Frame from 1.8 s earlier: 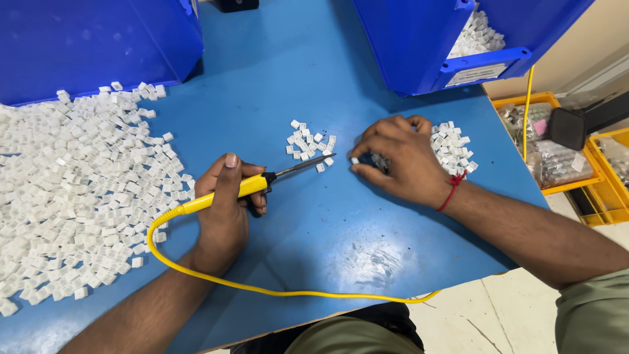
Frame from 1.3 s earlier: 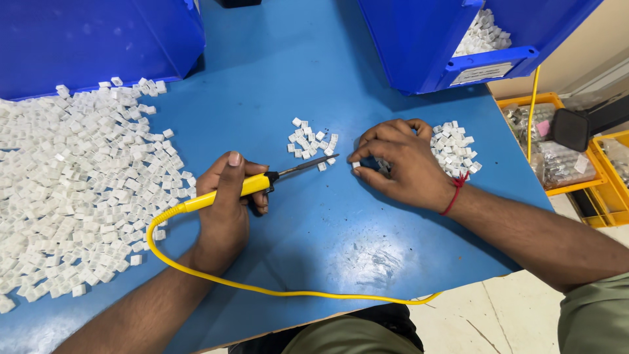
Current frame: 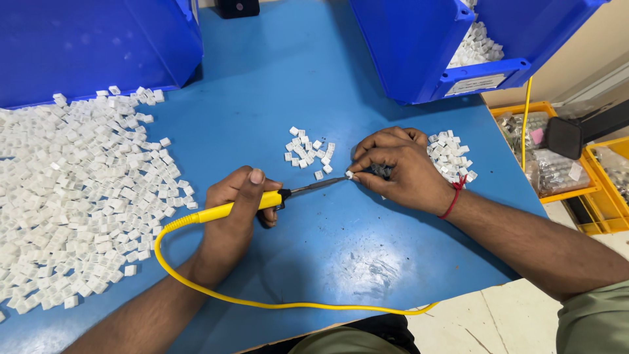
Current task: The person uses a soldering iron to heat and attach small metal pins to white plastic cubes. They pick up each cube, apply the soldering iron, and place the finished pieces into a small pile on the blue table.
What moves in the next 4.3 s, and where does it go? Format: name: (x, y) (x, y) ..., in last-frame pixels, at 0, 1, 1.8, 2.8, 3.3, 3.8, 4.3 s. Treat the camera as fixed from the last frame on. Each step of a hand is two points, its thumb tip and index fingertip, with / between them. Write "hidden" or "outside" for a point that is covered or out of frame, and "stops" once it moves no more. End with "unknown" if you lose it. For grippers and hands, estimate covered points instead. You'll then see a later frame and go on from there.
yellow soldering iron: (265, 200) (261, 196) (263, 198) (250, 191) stops
small white plastic cube: (350, 174) (348, 175) (349, 175) (333, 159) stops
small white plastic cube: hidden hidden hidden (353, 169) (350, 185) (344, 182) (347, 188)
left hand: (257, 174)/(278, 191) (244, 169)/(271, 187) (248, 171)/(272, 188) (228, 167)/(258, 182) stops
right hand: (355, 182)/(354, 176) (355, 184)/(352, 175) (356, 184)/(353, 176) (353, 179)/(348, 169) (358, 194)/(352, 180) (349, 189)/(345, 181) (352, 198)/(354, 191)

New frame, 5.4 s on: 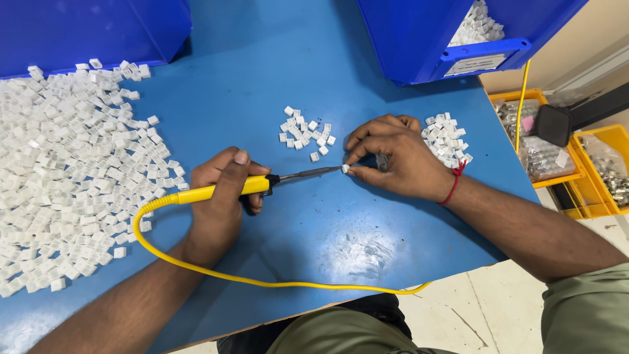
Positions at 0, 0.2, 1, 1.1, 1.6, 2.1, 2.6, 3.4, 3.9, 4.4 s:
yellow soldering iron: (253, 185) (254, 185) (244, 176) (245, 176) (244, 177) (253, 183) (254, 183) (246, 174) (247, 174) (251, 180)
small white plastic cube: (346, 168) (345, 168) (345, 164) (346, 165) (344, 165) (344, 163) (344, 164) (326, 156) stops
left hand: (241, 154)/(263, 176) (244, 155)/(266, 177) (227, 147)/(254, 168) (227, 147)/(255, 168) (228, 149)/(254, 168) (242, 154)/(264, 175) (241, 152)/(264, 173) (227, 146)/(253, 164) (228, 147)/(255, 166) (239, 151)/(261, 172)
right hand: (352, 176)/(352, 169) (352, 176)/(351, 170) (351, 175)/(351, 162) (351, 174)/(351, 164) (352, 174)/(347, 166) (351, 173)/(348, 168) (351, 172)/(348, 164) (355, 166)/(355, 157) (355, 170)/(351, 161) (353, 170)/(349, 164)

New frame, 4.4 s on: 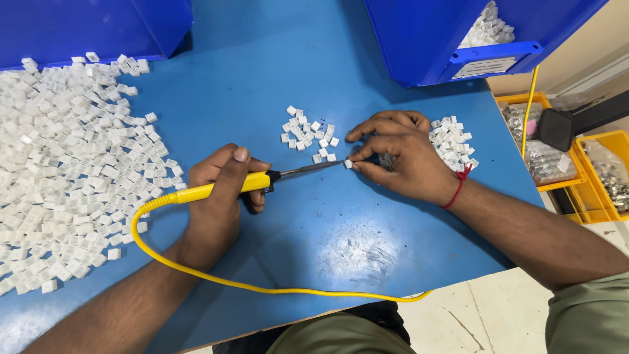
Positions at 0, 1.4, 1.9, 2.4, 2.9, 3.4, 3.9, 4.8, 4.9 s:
small white plastic cube: (349, 163) (346, 164) (346, 166) (348, 164) (348, 164) (348, 164) (336, 141) hidden hidden
small white plastic cube: hidden hidden hidden hidden hidden hidden (371, 147) (351, 160) (351, 159)
left hand: (242, 151)/(264, 173) (232, 146)/(260, 167) (234, 148)/(261, 167) (237, 149)/(261, 170) (247, 154)/(270, 174) (249, 156)/(270, 177) (226, 147)/(253, 165) (250, 155)/(270, 174) (251, 155)/(272, 174)
right hand: (357, 172)/(354, 166) (354, 175)/(357, 165) (356, 173)/(351, 164) (355, 173)/(353, 165) (356, 173)/(354, 167) (356, 173)/(355, 167) (357, 178)/(356, 150) (359, 168)/(353, 160) (358, 167)/(354, 161)

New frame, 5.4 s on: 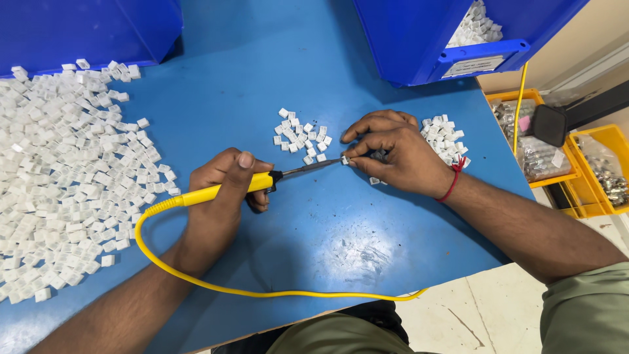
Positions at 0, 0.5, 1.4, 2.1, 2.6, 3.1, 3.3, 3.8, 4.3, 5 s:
yellow soldering iron: (255, 182) (258, 184) (245, 175) (252, 183) (250, 184) (252, 185) (253, 184) (243, 178) (252, 179) (166, 181)
small white plastic cube: (345, 160) (344, 159) (328, 140) (328, 140) (328, 140) (328, 140) (328, 140) hidden hidden hidden
small white plastic cube: hidden hidden (340, 163) (342, 163) (341, 163) (341, 163) (342, 163) (329, 139) hidden hidden
small bunch of white plastic cubes: (302, 136) (302, 136) (302, 136) (302, 136) (302, 136) (302, 136) (302, 136) (302, 136) (302, 136) (247, 149)
left hand: (247, 156)/(269, 174) (251, 159)/(270, 174) (224, 148)/(255, 165) (241, 155)/(265, 175) (241, 156)/(265, 175) (242, 156)/(265, 175) (241, 156)/(265, 175) (220, 154)/(249, 167) (236, 148)/(268, 165) (184, 178)/(178, 154)
right hand: (352, 167)/(347, 161) (351, 167)/(347, 161) (346, 175)/(346, 161) (349, 172)/(346, 165) (350, 171)/(346, 164) (349, 171)/(345, 164) (349, 170)/(346, 164) (351, 185)/(343, 145) (366, 185)/(377, 175) (246, 175)/(247, 113)

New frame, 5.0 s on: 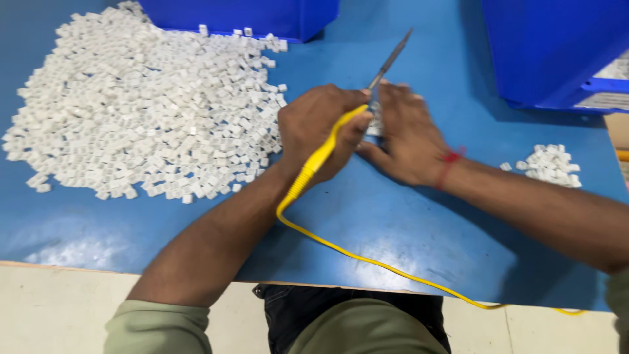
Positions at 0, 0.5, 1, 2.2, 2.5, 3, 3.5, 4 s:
yellow soldering iron: (351, 117) (355, 124) (394, 139) (392, 113) (395, 112) (393, 111) (386, 110) (370, 109)
heap of white plastic cubes: (549, 165) (549, 165) (549, 165) (531, 162) (525, 179) (602, 169) (588, 171) (588, 171)
left hand: (373, 115)/(364, 98) (383, 130)/(369, 104) (409, 135)/(394, 97) (389, 89)/(386, 102) (392, 90)/(392, 103) (390, 89)/(390, 103) (383, 86)/(386, 101) (360, 77)/(371, 100)
right hand: (363, 146)/(382, 90) (253, 64)/(279, 14) (283, 143)/(302, 71) (514, 179)/(514, 140) (526, 187)/(520, 160) (485, 158)/(502, 117) (444, 157)/(462, 149) (446, 165)/(446, 153)

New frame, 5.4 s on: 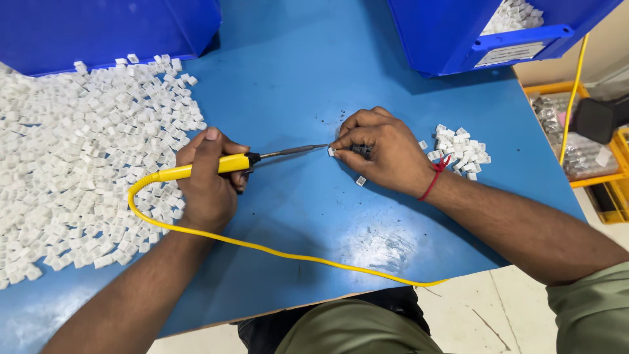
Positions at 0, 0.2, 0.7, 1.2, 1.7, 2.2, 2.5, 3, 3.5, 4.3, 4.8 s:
yellow soldering iron: (233, 163) (234, 165) (236, 167) (230, 164) (228, 164) (238, 169) (241, 170) (231, 162) (229, 161) (245, 172) (248, 174)
small white plastic cube: (331, 151) (332, 152) (331, 153) (330, 152) (330, 152) (333, 151) (333, 152) (330, 151) (307, 131) stops
small white plastic cube: hidden hidden hidden hidden hidden hidden hidden (347, 145) (345, 150) (338, 155) (338, 155)
left hand: (210, 133)/(238, 155) (214, 134)/(241, 158) (217, 135)/(243, 160) (207, 134)/(236, 154) (203, 134)/(234, 156) (219, 138)/(247, 163) (222, 139)/(249, 163) (207, 132)/(237, 153) (202, 133)/(234, 152) (227, 142)/(255, 165) (230, 144)/(258, 167)
right hand: (339, 156)/(335, 150) (338, 156)/(335, 151) (338, 158)/(336, 153) (334, 157)/(340, 148) (333, 159)/(334, 148) (338, 155)/(338, 148) (338, 156)/(338, 150) (336, 160)/(336, 140) (347, 158)/(346, 145) (345, 160)/(341, 153) (346, 161)/(341, 154)

